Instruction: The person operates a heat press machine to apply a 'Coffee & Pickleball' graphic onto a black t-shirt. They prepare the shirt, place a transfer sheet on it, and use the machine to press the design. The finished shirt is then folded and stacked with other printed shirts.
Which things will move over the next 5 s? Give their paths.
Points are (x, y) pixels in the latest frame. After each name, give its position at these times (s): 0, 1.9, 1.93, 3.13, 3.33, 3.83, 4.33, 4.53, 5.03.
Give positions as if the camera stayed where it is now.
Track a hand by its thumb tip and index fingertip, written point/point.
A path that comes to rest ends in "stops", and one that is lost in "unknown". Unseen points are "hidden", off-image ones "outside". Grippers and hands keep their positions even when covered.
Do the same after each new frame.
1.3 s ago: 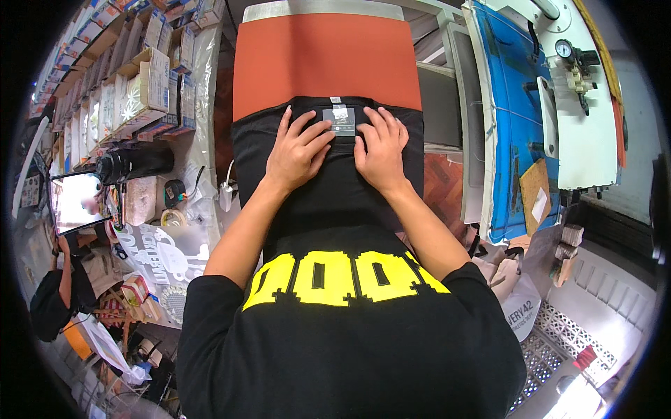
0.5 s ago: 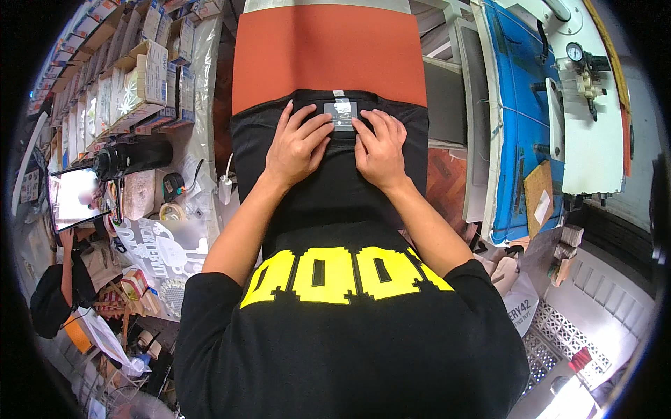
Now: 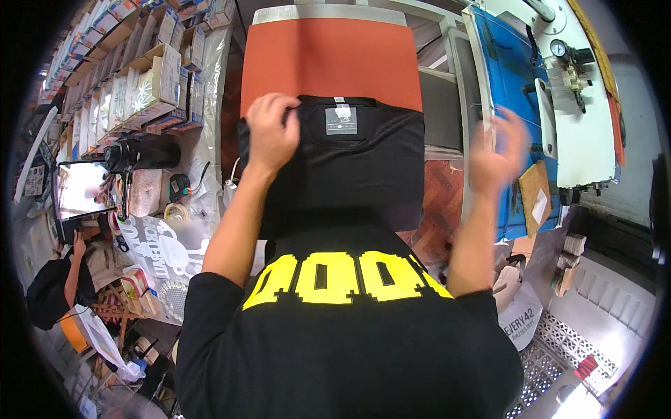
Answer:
black t-shirt: (338, 168) (332, 224) stops
blue and white heat press head: (535, 120) (331, 147) (330, 147) (344, 149) (335, 121) (346, 77) (346, 126) (347, 151) (364, 158)
left hand: (292, 115)/(294, 107) (290, 277)/(289, 279) (290, 276)/(291, 277) (358, 299)/(360, 303) (364, 298)/(364, 299) (328, 390)/(325, 398) (324, 388)/(326, 396) (325, 379)/(328, 390) (326, 304)/(328, 304)
right hand: (487, 131)/(488, 125) (352, 176)/(434, 143) (352, 177)/(432, 144) (324, 193)/(328, 138) (324, 157)/(314, 100) (341, 108)/(333, 58) (347, 140)/(340, 90) (344, 166)/(345, 122) (334, 196)/(351, 170)

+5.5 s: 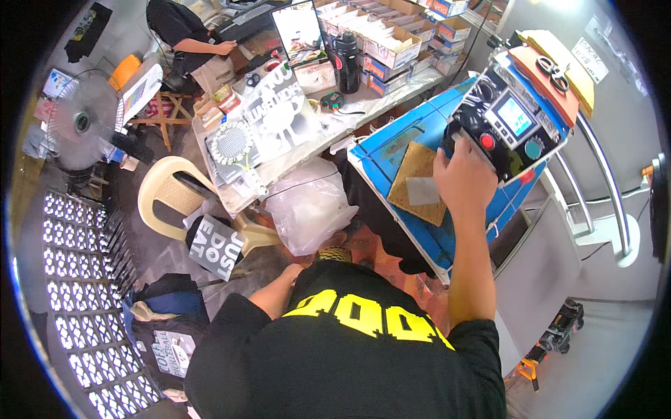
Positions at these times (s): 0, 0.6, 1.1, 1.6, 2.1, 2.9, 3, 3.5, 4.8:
blue and white heat press head: (467, 157) (449, 121) (455, 123) (446, 108) (446, 108) (446, 108) (446, 108) (446, 108) (487, 148)
left hand: (313, 271)/(307, 276) (315, 227)/(314, 227) (322, 223)/(320, 223) (319, 233)/(318, 231) (325, 230)/(324, 229) (331, 223)/(327, 223) (332, 223)/(328, 223) (330, 224)/(327, 225) (324, 227)/(326, 225)
right hand: (446, 149)/(461, 149) (451, 156)/(467, 166) (450, 159)/(466, 169) (445, 140)/(458, 134) (553, 62)/(536, 8) outside outside (466, 103)/(477, 61) (478, 201)/(493, 224)

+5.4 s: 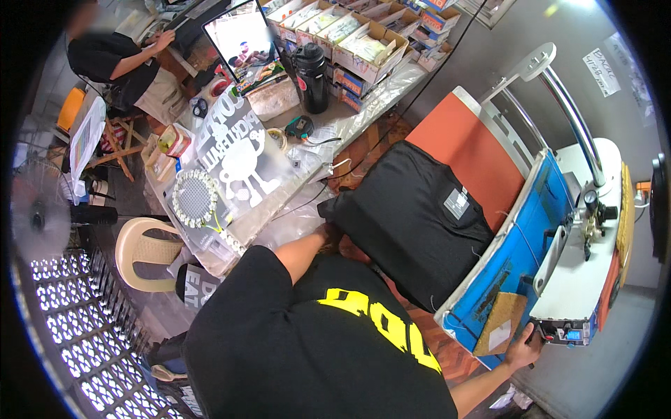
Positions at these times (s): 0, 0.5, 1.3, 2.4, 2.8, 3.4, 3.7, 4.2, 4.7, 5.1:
black t-shirt: (414, 222) (414, 222) (412, 229) (410, 223) (410, 228) (407, 230) (411, 234) (411, 235) (400, 231) (407, 233)
blue and white heat press head: (545, 262) (551, 283) (537, 304) (557, 298) stops
small grey neck label transfer: (456, 203) (456, 203) (456, 203) (456, 203) (452, 205) (442, 204) (446, 207) (452, 214) (435, 211) (441, 213)
left hand: (340, 239)/(340, 231) (307, 217)/(298, 216) (443, 174)/(445, 166) (397, 142)/(400, 136) (392, 135)/(389, 133) (386, 135)/(384, 135) (389, 136)/(387, 135) (377, 132)/(376, 134) stops
right hand: (531, 324)/(532, 331) (542, 342)/(540, 349) (541, 340)/(542, 345) (513, 273)/(516, 271) (496, 250)/(497, 254) (498, 252)/(497, 254) (497, 254)/(494, 258) (500, 278)/(497, 277) (477, 257)/(477, 257) (496, 258)/(492, 263)

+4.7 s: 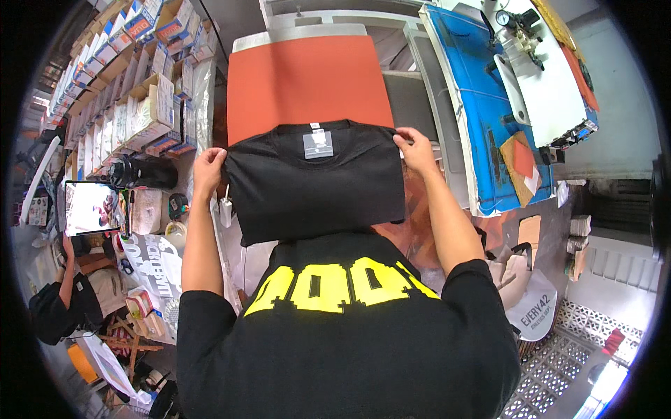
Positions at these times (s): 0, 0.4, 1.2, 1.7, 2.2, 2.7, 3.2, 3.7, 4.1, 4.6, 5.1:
black t-shirt: (318, 183) (319, 182) (309, 142) (312, 142) (310, 125) (308, 118) (312, 134) (311, 137) (314, 137) (309, 135) (316, 138)
small grey neck label transfer: (318, 145) (319, 144) (315, 70) (306, 64) (300, 28) stops
left hand: (224, 150)/(225, 152) (216, 151)/(218, 153) (147, 115)/(149, 113) (214, 78)/(215, 81) (212, 46)/(213, 47) (243, 147)/(227, 130) (219, 212)/(226, 213) (220, 224)/(230, 221) (240, 233)/(246, 234) (222, 201)/(232, 201) (212, 216)/(219, 212)
right hand: (396, 136)/(397, 134) (408, 122)/(411, 128) (477, 77)/(474, 71) (397, 56)/(395, 57) (387, 23)/(388, 25) (385, 130)/(397, 121) (418, 180)/(410, 180) (421, 200)/(409, 200) (412, 213)/(408, 217) (421, 177)/(412, 175) (428, 184)/(423, 185)

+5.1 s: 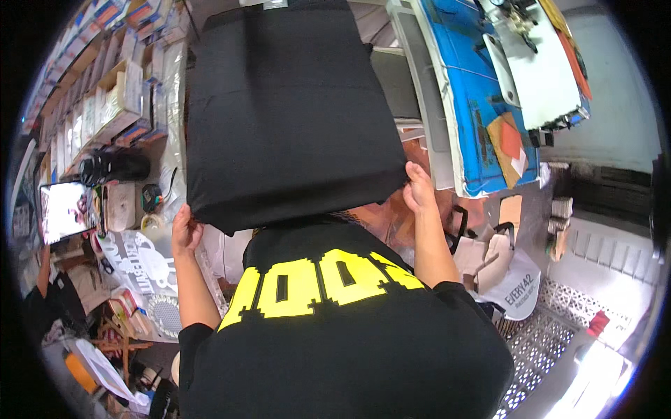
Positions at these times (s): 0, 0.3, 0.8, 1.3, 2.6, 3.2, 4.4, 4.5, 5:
black t-shirt: (291, 117) (293, 116) (289, 112) (282, 106) (289, 117) (286, 108) (290, 120) (290, 120) (285, 114)
left hand: (186, 205)/(194, 200) (187, 205)/(195, 199) (219, 183)/(231, 182) (191, 65)/(208, 68) (180, 71)/(187, 70) (185, 73)/(197, 74) (198, 206)/(199, 203) (208, 201)/(208, 199) (180, 220)/(151, 236)
right hand: (410, 164)/(405, 164) (410, 164)/(406, 167) (374, 159)/(365, 163) (371, 34)/(355, 38) (387, 52)/(385, 52) (378, 47)/(370, 50) (411, 160)/(403, 161) (407, 160)/(402, 164) (385, 120)/(389, 122)

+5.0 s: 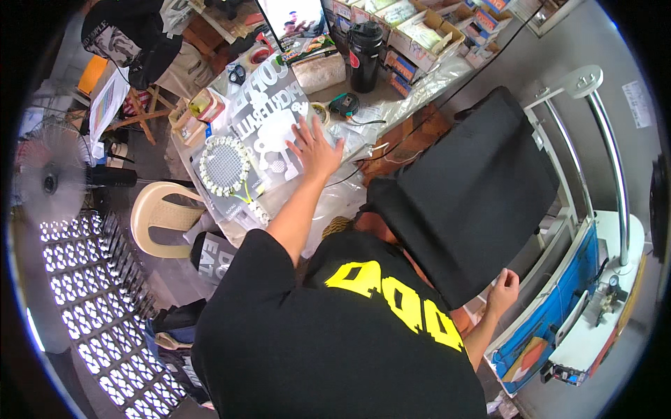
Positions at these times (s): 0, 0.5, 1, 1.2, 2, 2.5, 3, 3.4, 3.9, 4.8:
Coffee & Pickleball transfer sheet: (270, 126) (271, 121) (245, 126) (243, 104) (497, 199) (501, 199) (503, 199) (501, 202) (501, 202) hidden
left hand: (339, 143)/(310, 119) (321, 120)/(287, 109) (239, 125)/(229, 119) (275, 111)/(268, 93) (461, 167)/(466, 159) (458, 142)/(452, 115) (439, 206)/(459, 187) (435, 210)/(455, 190) (433, 207)/(453, 187) unknown
right hand: (505, 271)/(503, 273) (485, 247)/(485, 248) (488, 253)/(487, 254) (472, 249)/(472, 249) (491, 242)/(497, 242) (496, 242)/(500, 243) (466, 253)/(487, 245) stops

